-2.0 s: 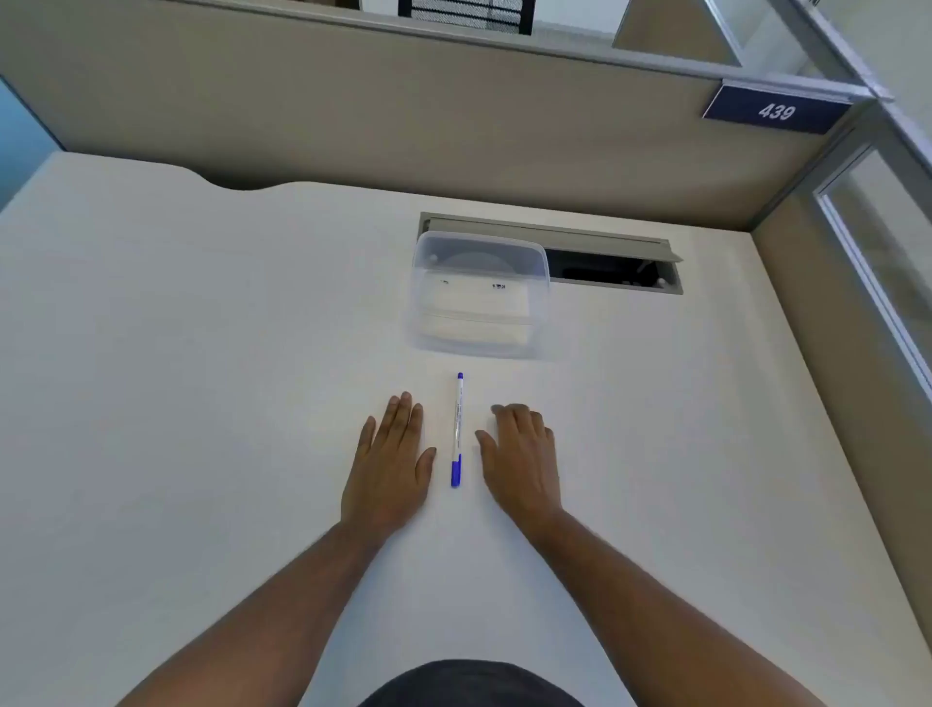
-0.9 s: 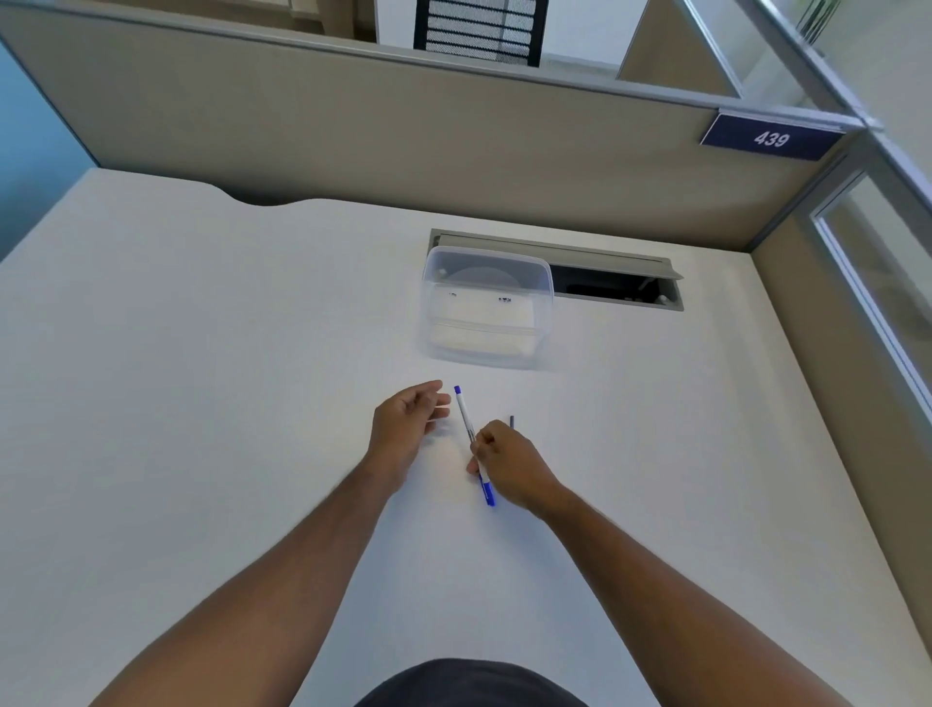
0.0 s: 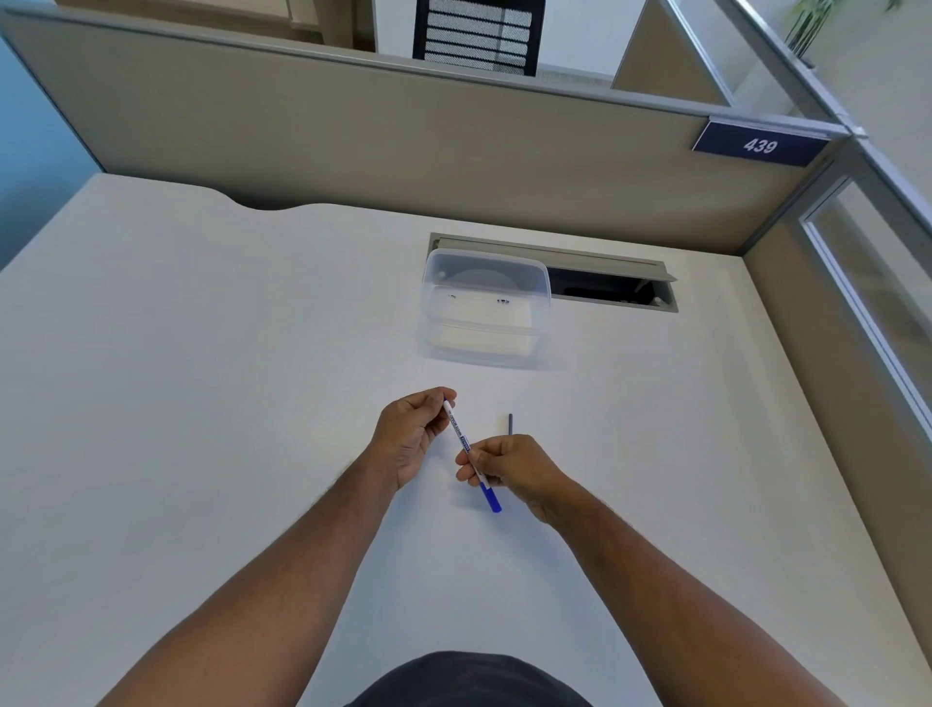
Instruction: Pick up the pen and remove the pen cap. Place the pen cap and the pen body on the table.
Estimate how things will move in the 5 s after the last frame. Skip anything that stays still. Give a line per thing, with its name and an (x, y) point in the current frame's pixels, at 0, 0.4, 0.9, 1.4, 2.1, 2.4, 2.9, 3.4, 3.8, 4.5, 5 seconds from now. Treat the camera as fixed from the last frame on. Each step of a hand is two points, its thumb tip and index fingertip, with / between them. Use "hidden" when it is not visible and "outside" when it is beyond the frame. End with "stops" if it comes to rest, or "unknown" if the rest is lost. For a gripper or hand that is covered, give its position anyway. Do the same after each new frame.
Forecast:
clear pen body with blue end: (470, 455) (472, 449) (469, 441) (473, 430) (476, 434) (472, 443) (472, 434) (487, 449) (487, 433) (482, 415) (489, 430)
small blue pen cap: (444, 401) (440, 398) (440, 396) hidden hidden hidden (431, 381) (432, 433) stops
thin dark pen refill: hidden hidden hidden hidden hidden hidden hidden hidden hidden (469, 437) (455, 420)
left hand: (441, 397)/(454, 396) (437, 396)/(449, 394) (437, 396)/(451, 395) (438, 391)/(450, 389) (438, 391)/(448, 390) (433, 387)/(446, 387) (421, 367)/(433, 369) (429, 412)/(436, 416) (427, 419)/(432, 434) (405, 438)/(425, 407) (409, 433)/(424, 404)
right hand: (475, 454)/(463, 465) (476, 447)/(466, 458) (476, 443)/(468, 458) (478, 435)/(471, 447) (472, 440)/(483, 444) (475, 432)/(455, 454) (476, 441)/(475, 451) (496, 445)/(477, 437) (495, 442)/(477, 434) (491, 416)/(482, 430) (493, 429)/(483, 429)

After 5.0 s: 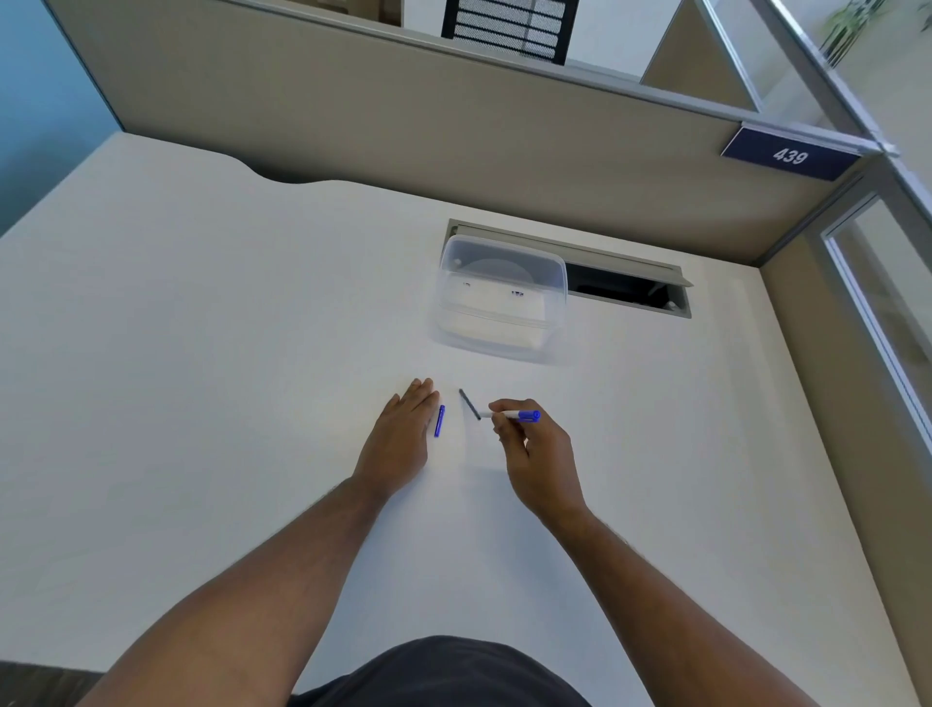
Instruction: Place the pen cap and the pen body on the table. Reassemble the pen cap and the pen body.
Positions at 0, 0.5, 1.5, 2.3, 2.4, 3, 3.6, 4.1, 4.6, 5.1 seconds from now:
clear pen body with blue end: (510, 415) (509, 456) (482, 429) (482, 429) (482, 429) (482, 429) (482, 429) (482, 429) (482, 429) (489, 456)
thin dark pen refill: (470, 404) (470, 404) (459, 404) (475, 340) (481, 318) (491, 299) (486, 336) stops
left hand: (416, 417)/(433, 389) (415, 416)/(432, 387) (414, 425)/(424, 393) (416, 423)/(425, 392) (416, 423)/(425, 392) (417, 423)/(425, 393) (416, 423)/(424, 395) (416, 423)/(424, 395) (425, 409)/(426, 389) (485, 411)/(484, 406)
right hand: (503, 419)/(493, 418) (509, 457)/(492, 429) (472, 404)/(475, 414) (482, 359)/(486, 354) (498, 331)/(497, 323) (517, 299)/(503, 300) (516, 298)/(513, 295) (528, 416)/(533, 427) (519, 428)/(531, 436) (535, 420)/(541, 430)

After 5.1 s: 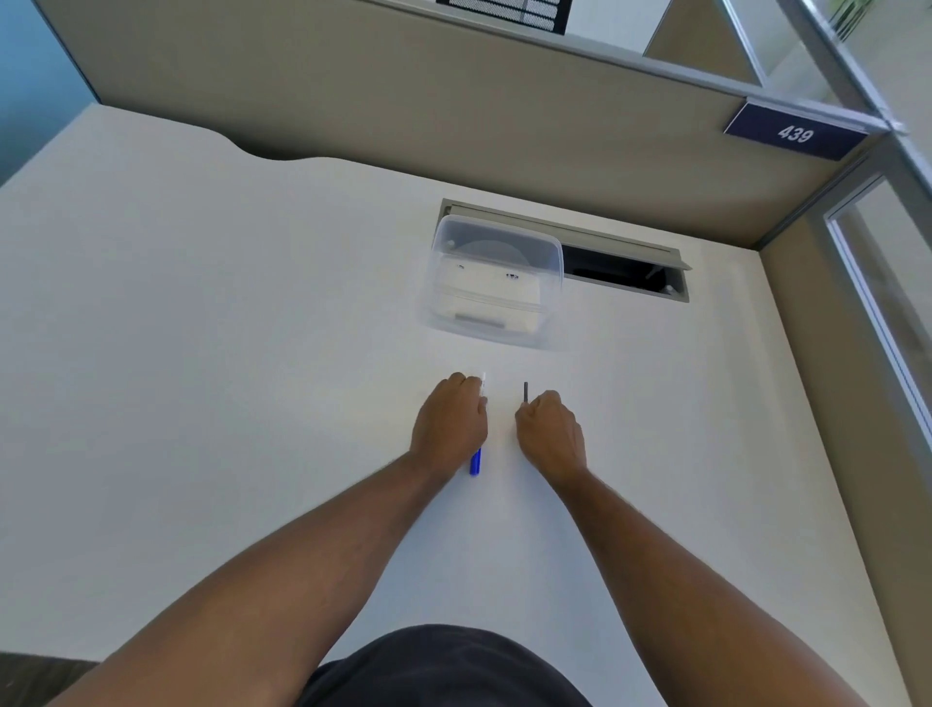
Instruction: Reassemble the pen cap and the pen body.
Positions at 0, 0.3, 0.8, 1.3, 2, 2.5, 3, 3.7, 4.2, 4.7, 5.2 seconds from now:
clear pen body with blue end: (479, 443) (486, 425) (499, 411) (476, 396) (468, 411) (467, 406) (442, 379) (416, 348) (433, 356) (452, 374) (459, 385)
small blue pen cap: (432, 405) (432, 405) (432, 405) (432, 405) (432, 405) (432, 405) (432, 405) hidden hidden (500, 391) (504, 333)
thin dark pen refill: (526, 396) (527, 391) (541, 380) (544, 354) (532, 351) (509, 364) hidden hidden hidden hidden hidden
left hand: (478, 396)/(476, 391) (501, 410)/(481, 405) (481, 415)/(476, 421) (460, 392)/(464, 405) (456, 395)/(465, 398) (456, 387)/(465, 387) (432, 369)/(439, 368) (419, 359)/(417, 349) (431, 366)/(430, 360) (446, 378)/(448, 371) (446, 379)/(454, 373)
right hand: (529, 406)/(534, 416) (542, 399)/(537, 405) (538, 380)/(542, 363) (539, 352)/(565, 324) (525, 347)/(545, 321) (532, 365)/(515, 353) (501, 385)/(494, 355) (451, 423)/(439, 427) (485, 433)/(467, 415) (506, 387)/(500, 387) (520, 335)/(508, 321)

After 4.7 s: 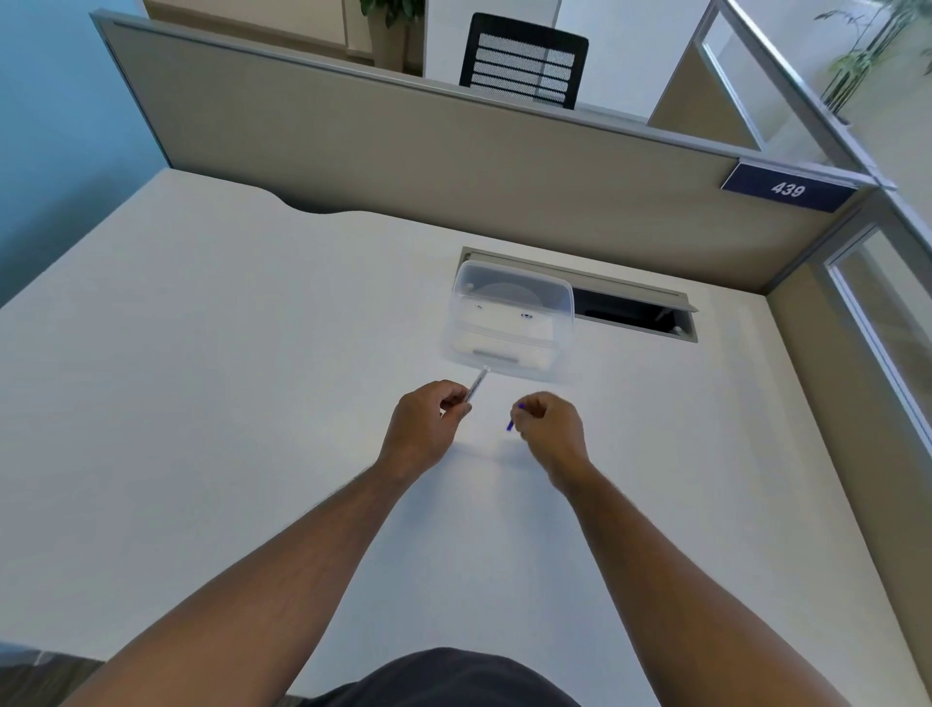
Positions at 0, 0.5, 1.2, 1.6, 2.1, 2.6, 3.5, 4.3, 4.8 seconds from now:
clear pen body with blue end: (470, 391) (476, 398) (482, 404) (477, 414) (476, 423) (481, 419) (482, 421) (482, 449) (490, 461)
small blue pen cap: (514, 420) (518, 364) (520, 375) (510, 392) hidden hidden hidden (507, 397) (498, 406)
left hand: (464, 406)/(466, 399) (464, 406)/(471, 401) (469, 413)/(480, 410) (462, 421)/(474, 419) (461, 428)/(474, 429) (462, 424)/(475, 427) (460, 429)/(477, 430) (482, 442)/(486, 452) (454, 429)/(461, 421)
right hand: (520, 416)/(514, 416) (532, 366)/(521, 353) (524, 378)/(517, 367) (521, 393)/(511, 400) (513, 397)/(518, 427) (523, 404)/(513, 413) (522, 398)/(518, 414) (498, 426)/(492, 435) (497, 440)/(503, 453)

